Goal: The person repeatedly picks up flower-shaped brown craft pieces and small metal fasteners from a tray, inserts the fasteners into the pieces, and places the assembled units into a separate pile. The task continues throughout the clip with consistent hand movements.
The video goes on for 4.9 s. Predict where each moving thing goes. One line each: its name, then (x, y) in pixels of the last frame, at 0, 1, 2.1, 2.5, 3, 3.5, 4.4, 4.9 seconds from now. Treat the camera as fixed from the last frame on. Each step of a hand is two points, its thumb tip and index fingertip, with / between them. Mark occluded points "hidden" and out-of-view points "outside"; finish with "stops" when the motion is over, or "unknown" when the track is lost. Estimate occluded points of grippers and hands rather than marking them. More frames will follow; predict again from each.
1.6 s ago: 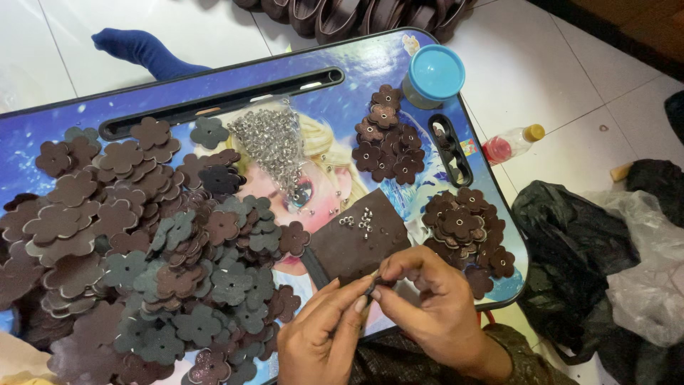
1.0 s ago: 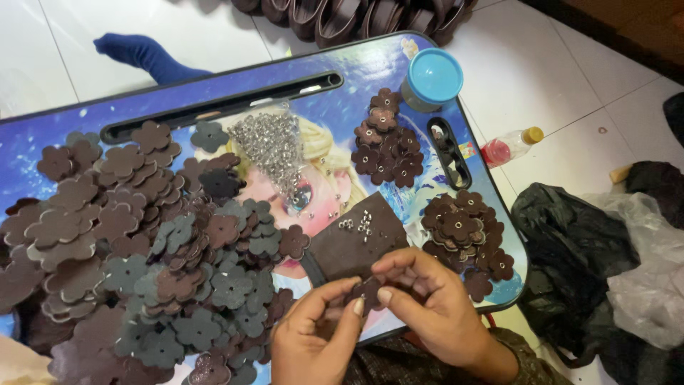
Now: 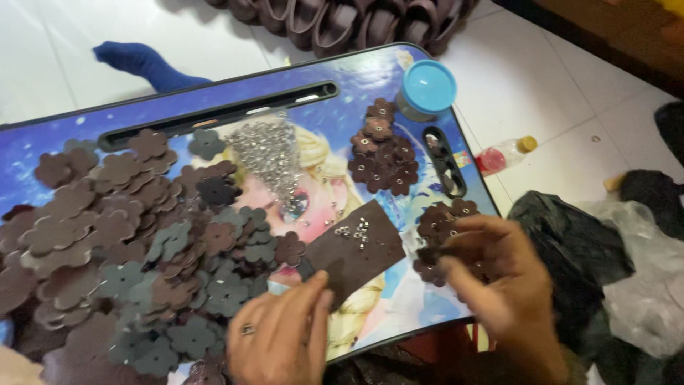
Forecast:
brown flower piece: (290, 248) hidden (351, 282) (352, 292) (358, 304) (452, 239) hidden hidden
brown flower piece: hidden hidden hidden hidden hidden hidden (317, 285) (345, 286)
left hand: (325, 295)/(317, 277) (303, 254)/(293, 248) (338, 297)/(318, 251) (357, 304)/(338, 264) (359, 311)/(344, 279) (277, 292)/(269, 274) (306, 289)/(298, 267) (333, 299)/(331, 272)
right hand: (445, 266)/(461, 222) (366, 258)/(367, 246) (364, 289)/(364, 280) (368, 296)/(375, 270) (372, 310)/(371, 276) (463, 251)/(468, 228) (373, 253)/(373, 239) (377, 274)/(377, 260)

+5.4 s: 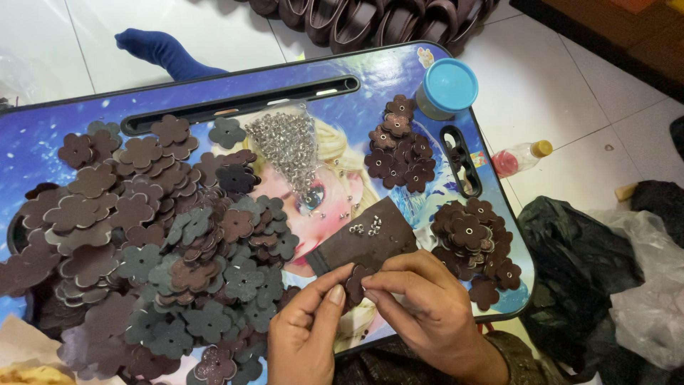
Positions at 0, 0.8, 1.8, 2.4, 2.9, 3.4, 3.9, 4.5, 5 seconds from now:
brown flower piece: (357, 282) (370, 288) (367, 290) (377, 313) hidden hidden hidden hidden hidden
brown flower piece with gray back: hidden hidden hidden hidden hidden hidden hidden (361, 282) (374, 268)
left hand: (341, 291)/(349, 271) (355, 302)/(355, 284) (363, 306)/(351, 275) (376, 325)/(377, 276) (267, 253)/(257, 238) (240, 244)/(229, 229) (257, 235)/(242, 216) (335, 293)/(337, 273) (336, 298)/(328, 271)
right hand: (371, 293)/(371, 277) (380, 295)/(384, 267) (384, 304)/(378, 274) (394, 317)/(389, 284) (448, 251)/(459, 231) (376, 245)/(374, 230) (375, 287)/(373, 272) (390, 297)/(384, 288) (385, 305)/(382, 297)

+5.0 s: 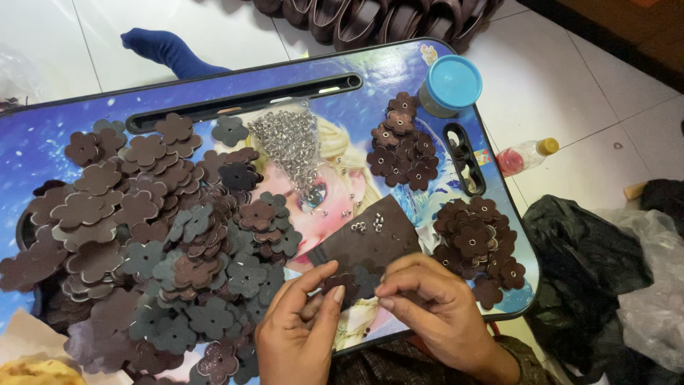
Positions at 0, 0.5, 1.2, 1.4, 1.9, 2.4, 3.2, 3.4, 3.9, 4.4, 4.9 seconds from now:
brown flower piece: (341, 289) (345, 283) (366, 292) (367, 291) (378, 295) (367, 292) (364, 318) (368, 323) hidden hidden hidden
brown flower piece with gray back: (366, 281) (366, 281) (366, 281) (366, 281) (366, 281) (366, 281) (366, 281) (366, 281) (366, 281) (375, 273) (382, 268)
left hand: (338, 295)/(331, 269) (331, 294)/(320, 259) (356, 303)/(349, 271) (357, 303)/(349, 271) (366, 311)/(366, 282) (363, 304)/(349, 265) (362, 326)/(350, 271) (361, 331)/(352, 268) (291, 265)/(286, 237) (386, 294)/(387, 266) (388, 287)/(375, 255)
right hand: (388, 303)/(384, 295) (388, 304)/(385, 294) (384, 304)/(380, 296) (385, 306)/(381, 296) (386, 305)/(393, 281) (393, 299)/(380, 273) (380, 327)/(367, 291) (381, 327)/(367, 292) (422, 212)/(432, 170) (390, 243)/(383, 229) (385, 234)/(389, 225)

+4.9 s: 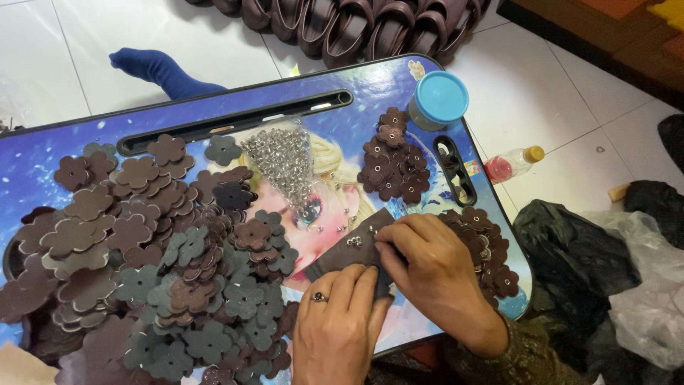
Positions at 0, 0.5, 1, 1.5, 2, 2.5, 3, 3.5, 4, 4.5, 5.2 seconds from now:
brown flower piece with gray back: (381, 282) (360, 296) (362, 297) (374, 293) (366, 304) (372, 317) (500, 275) hidden hidden hidden hidden
small metal eyelet: hidden (382, 292) (368, 304) hidden hidden hidden hidden hidden hidden hidden hidden
left hand: (386, 299)/(372, 267) (341, 285)/(351, 276) (349, 294)/(359, 290) (366, 305)/(367, 284) (367, 312)/(360, 297) (369, 325)/(366, 311) (273, 303)/(257, 280) (245, 308)/(234, 293) (241, 317)/(236, 304) (325, 315)/(335, 303) (355, 326)/(355, 304)
right hand: (380, 245)/(385, 236) (390, 297)/(387, 288) (378, 308)/(375, 299) (379, 300)/(388, 274) (380, 315)/(376, 276) (383, 328)/(381, 286) (513, 277)/(521, 254) (498, 269)/(511, 249) (388, 252)/(389, 240) (392, 268)/(392, 258) (379, 316)/(379, 310)

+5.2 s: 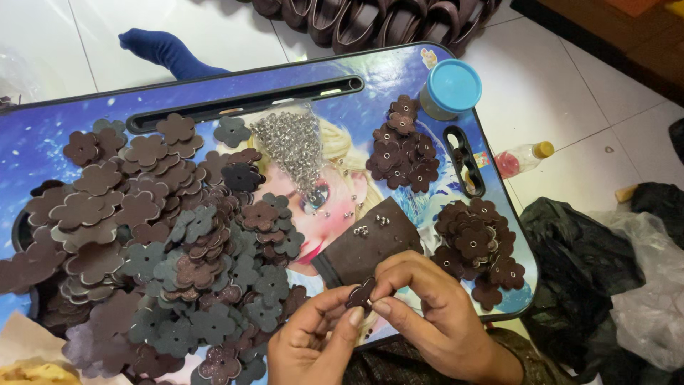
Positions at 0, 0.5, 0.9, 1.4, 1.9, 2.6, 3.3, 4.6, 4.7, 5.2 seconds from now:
brown flower piece: (361, 294) (364, 295) (369, 299) (370, 305) (366, 310) hidden hidden hidden hidden hidden
brown flower piece: hidden hidden hidden hidden hidden hidden hidden (350, 300) (353, 301) (363, 306)
left hand: (357, 315)/(357, 293) (359, 315)/(359, 293) (359, 315)/(358, 293) (367, 313)/(363, 300) (358, 316)/(358, 307) (259, 289)/(235, 274) (292, 297)/(268, 277) (344, 317)/(352, 286) (347, 314)/(356, 289) (357, 320)/(364, 295)
right hand: (381, 305)/(381, 298) (379, 306)/(381, 296) (391, 301)/(385, 261) (383, 313)/(378, 276) (374, 317)/(366, 279) (420, 188)/(422, 163) (401, 232)/(405, 224) (371, 317)/(372, 305) (370, 317)/(372, 305) (377, 311)/(385, 290)

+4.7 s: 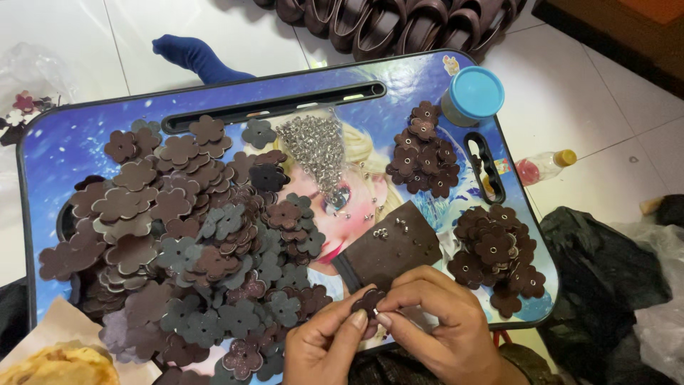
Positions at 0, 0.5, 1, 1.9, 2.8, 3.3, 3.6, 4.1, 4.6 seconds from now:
brown flower piece: (369, 302) (379, 307) (367, 306) (372, 315) (538, 285) stops
small metal eyelet: (375, 312) (370, 309) (366, 307) hidden hidden (543, 284) stops
left hand: (361, 315)/(370, 291) (371, 321)/(378, 296) (358, 313)/(361, 282) (363, 325)/(363, 307) (280, 314)/(273, 300) (293, 328)/(269, 308) (292, 326)/(271, 305) (289, 328)/(281, 314) (340, 309)/(352, 301)
right hand: (385, 318)/(387, 306) (391, 313)/(400, 293) (398, 307)/(386, 277) (381, 324)/(379, 292) (518, 284)/(538, 252) (426, 264)/(430, 247) (410, 236)/(413, 228) (405, 252)/(410, 244) (394, 324)/(390, 316)

